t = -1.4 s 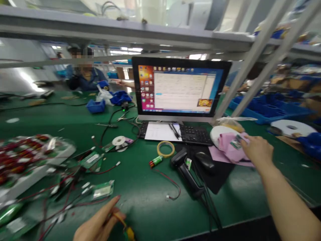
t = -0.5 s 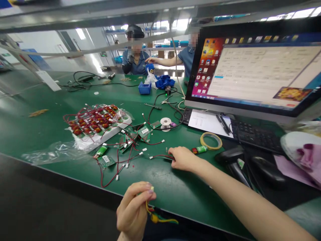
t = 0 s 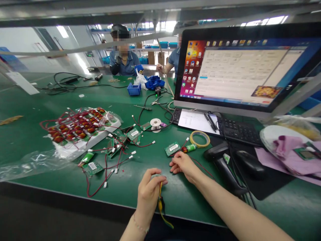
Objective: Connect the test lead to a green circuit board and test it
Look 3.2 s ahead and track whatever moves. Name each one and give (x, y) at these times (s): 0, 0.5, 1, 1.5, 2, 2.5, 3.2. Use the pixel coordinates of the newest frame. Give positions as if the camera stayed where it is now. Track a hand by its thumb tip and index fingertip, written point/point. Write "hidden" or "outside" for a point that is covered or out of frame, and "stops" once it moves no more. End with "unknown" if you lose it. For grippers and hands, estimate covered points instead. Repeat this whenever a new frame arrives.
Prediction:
yellow test lead with clips: (160, 204) (170, 194) (172, 192) (174, 190) (61, 200) (68, 188) (70, 178)
green battery with wire: (86, 159) (86, 159) (86, 159) (86, 159) (86, 159) (86, 160) (82, 116)
left hand: (161, 179)/(166, 180) (174, 172)/(176, 174) (175, 172)/(178, 173) (174, 171)/(178, 169) (48, 177)/(47, 181) (57, 171)/(59, 174) (55, 164)/(58, 166)
right hand: (172, 160)/(173, 161) (183, 140)/(182, 139) (185, 138)/(184, 141) (182, 171)/(181, 179) (125, 117)/(129, 120) (83, 149)/(82, 152) (76, 103)/(85, 104)

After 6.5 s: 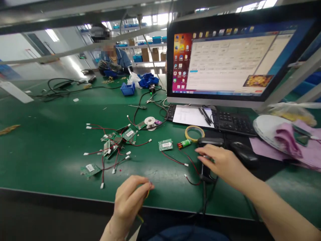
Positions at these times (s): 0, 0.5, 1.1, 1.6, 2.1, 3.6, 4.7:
yellow test lead with clips: (140, 216) (150, 195) (150, 189) (150, 190) (149, 191) (147, 195) (146, 191)
green circuit board with wire: (166, 145) (163, 149) (159, 157) (158, 159) (157, 159) stops
left hand: (147, 188)/(153, 187) (154, 174)/(155, 176) (152, 170)/(156, 171) (153, 172)/(157, 172) (153, 172)/(158, 172) (154, 169)/(157, 174) (145, 171)/(154, 167)
right hand: (201, 159)/(196, 152) (170, 152)/(157, 145) (160, 165)/(160, 145) (159, 167)/(156, 149) (159, 167)/(155, 150) (159, 168)/(154, 151) (191, 172)/(190, 170)

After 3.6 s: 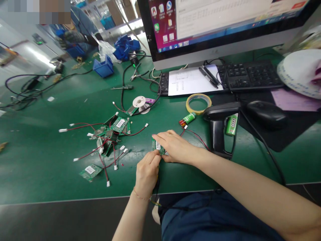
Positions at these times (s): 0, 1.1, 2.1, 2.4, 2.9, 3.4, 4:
yellow test lead with clips: (157, 183) (155, 180) (152, 184) (152, 184) (152, 184) (149, 183) (145, 183)
green circuit board with wire: (159, 145) (156, 145) (152, 146) (152, 146) (152, 146) (152, 146) (142, 146)
left hand: (157, 158)/(162, 161) (147, 162)/(156, 155) (186, 138)/(190, 138) (188, 139)/(191, 139) (186, 139)/(191, 140) (160, 154)/(163, 143) (142, 158)/(145, 157)
right hand: (163, 154)/(153, 137) (201, 152)/(200, 149) (192, 137)/(191, 137) (191, 136)/(193, 138) (188, 136)/(190, 138) (181, 142)/(180, 132) (150, 158)/(142, 141)

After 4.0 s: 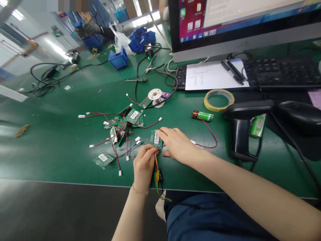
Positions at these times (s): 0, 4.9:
right hand: (164, 152)/(157, 134) (290, 120)/(292, 107)

